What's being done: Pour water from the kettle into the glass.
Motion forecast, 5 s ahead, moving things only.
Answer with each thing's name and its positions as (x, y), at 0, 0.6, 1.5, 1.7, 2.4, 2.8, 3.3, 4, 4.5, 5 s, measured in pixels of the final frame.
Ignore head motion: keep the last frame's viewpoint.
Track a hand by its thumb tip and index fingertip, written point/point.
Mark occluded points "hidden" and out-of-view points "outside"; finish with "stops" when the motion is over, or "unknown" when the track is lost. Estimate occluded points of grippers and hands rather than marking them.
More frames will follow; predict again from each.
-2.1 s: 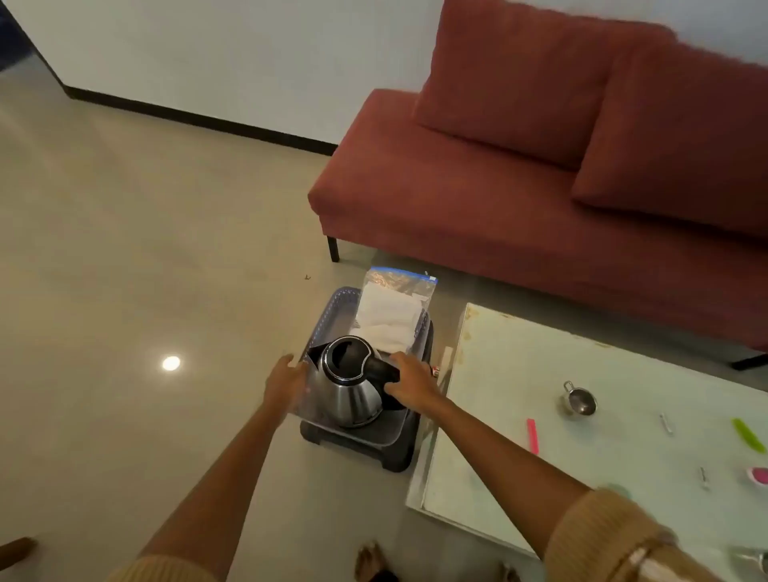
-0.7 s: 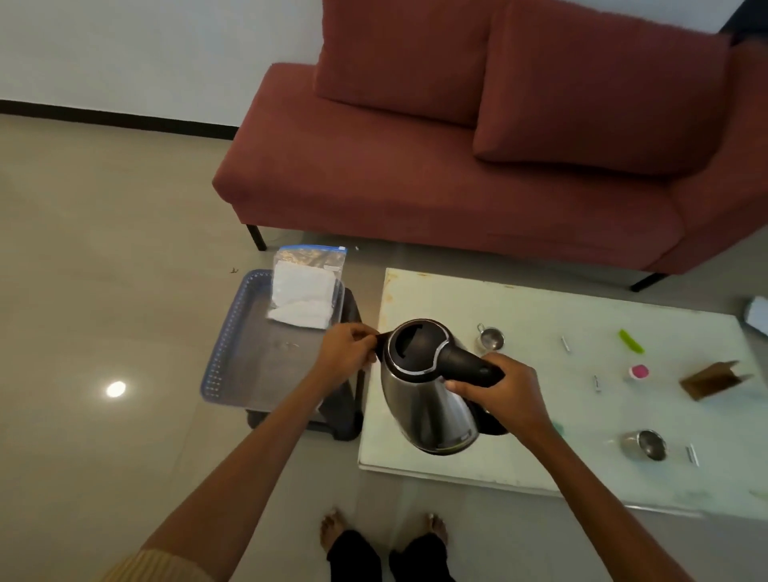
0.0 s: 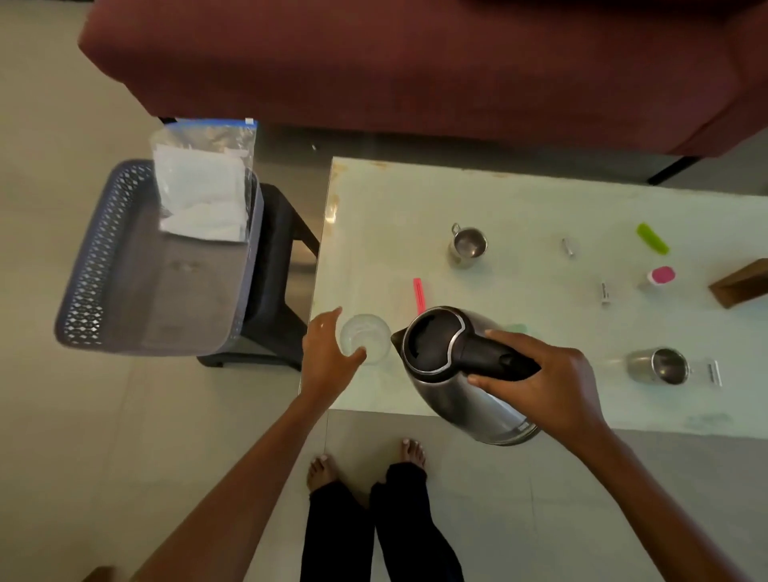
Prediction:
steel kettle with black handle: (466, 374) (439, 384) (433, 373) stops
left hand: (364, 348)/(338, 308) (375, 364)/(344, 313) (375, 362)/(348, 314) (375, 366)/(351, 319) stops
right hand: (468, 380)/(485, 330) (435, 375)/(448, 337) (423, 359)/(434, 327) (421, 359)/(432, 327) (420, 356)/(430, 323) stops

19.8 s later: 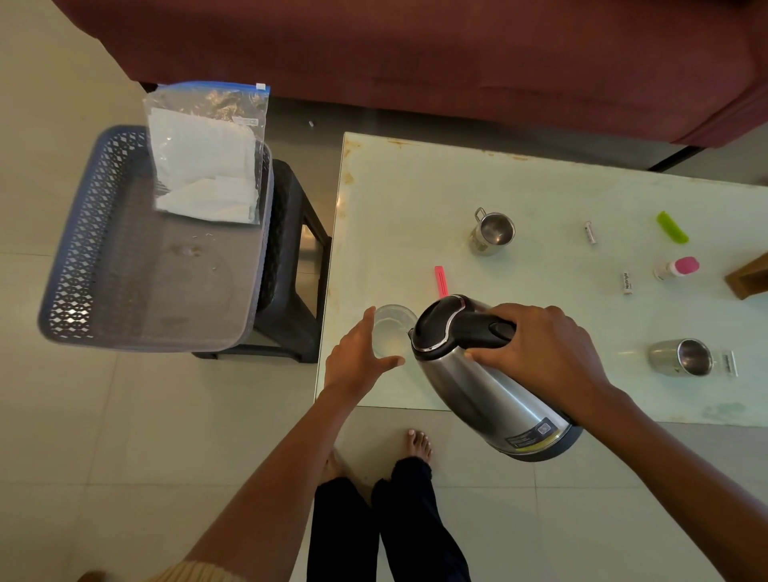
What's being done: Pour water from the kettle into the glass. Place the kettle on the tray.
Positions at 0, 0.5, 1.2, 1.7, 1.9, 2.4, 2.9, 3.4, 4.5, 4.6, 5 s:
steel kettle with black handle: (488, 377) (488, 377) (489, 377) (490, 376) (490, 375) (499, 369) (457, 333) (121, 240) (125, 256) (127, 258) (127, 264)
left hand: (406, 356)/(374, 305) (406, 355)/(374, 304) (406, 356)/(375, 305) (406, 356)/(374, 305) (406, 355)/(372, 304) (388, 315)/(359, 304) (345, 283)/(349, 298) outside (4, 239)/outside (8, 239)/outside outside/(26, 125)
right hand: (465, 340)/(481, 312) (463, 337)/(480, 305) (464, 334)/(481, 308) (466, 334)/(482, 309) (467, 334)/(483, 308) (511, 361)/(521, 315) (533, 348)/(540, 245) (99, 237)/(151, 173) (152, 254)/(169, 233) (158, 261)/(172, 239) (195, 143)/(199, 148)

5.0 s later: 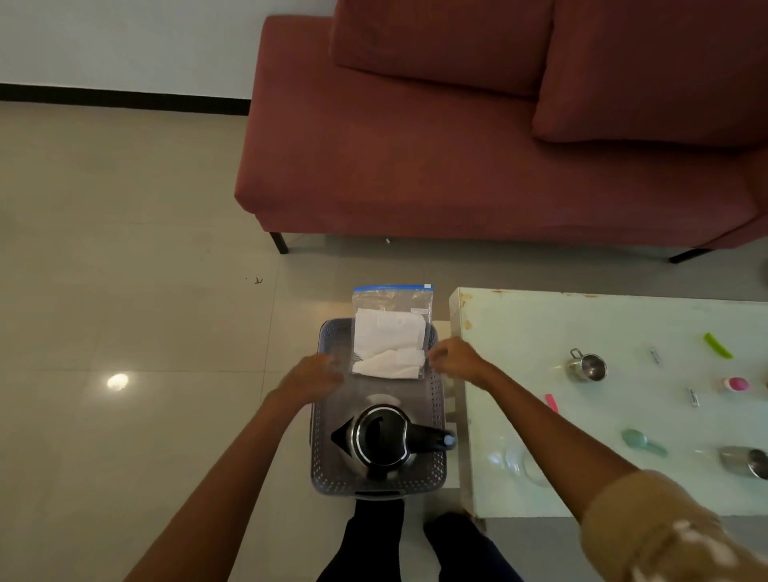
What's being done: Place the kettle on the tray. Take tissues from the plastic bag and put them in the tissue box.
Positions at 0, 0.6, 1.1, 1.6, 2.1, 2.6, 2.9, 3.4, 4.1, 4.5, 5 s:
clear zip bag of tissues: (391, 332) (395, 328) (464, 338) (635, 469) outside outside outside outside outside outside outside
left hand: (342, 372)/(339, 365) (349, 333)/(357, 322) (461, 310)/(462, 286) (717, 469)/(698, 447) outside outside outside outside outside outside outside
right hand: (437, 367)/(429, 362) (425, 308)/(428, 305) (504, 346)/(503, 342) (735, 476)/(751, 456) outside outside outside outside outside outside outside

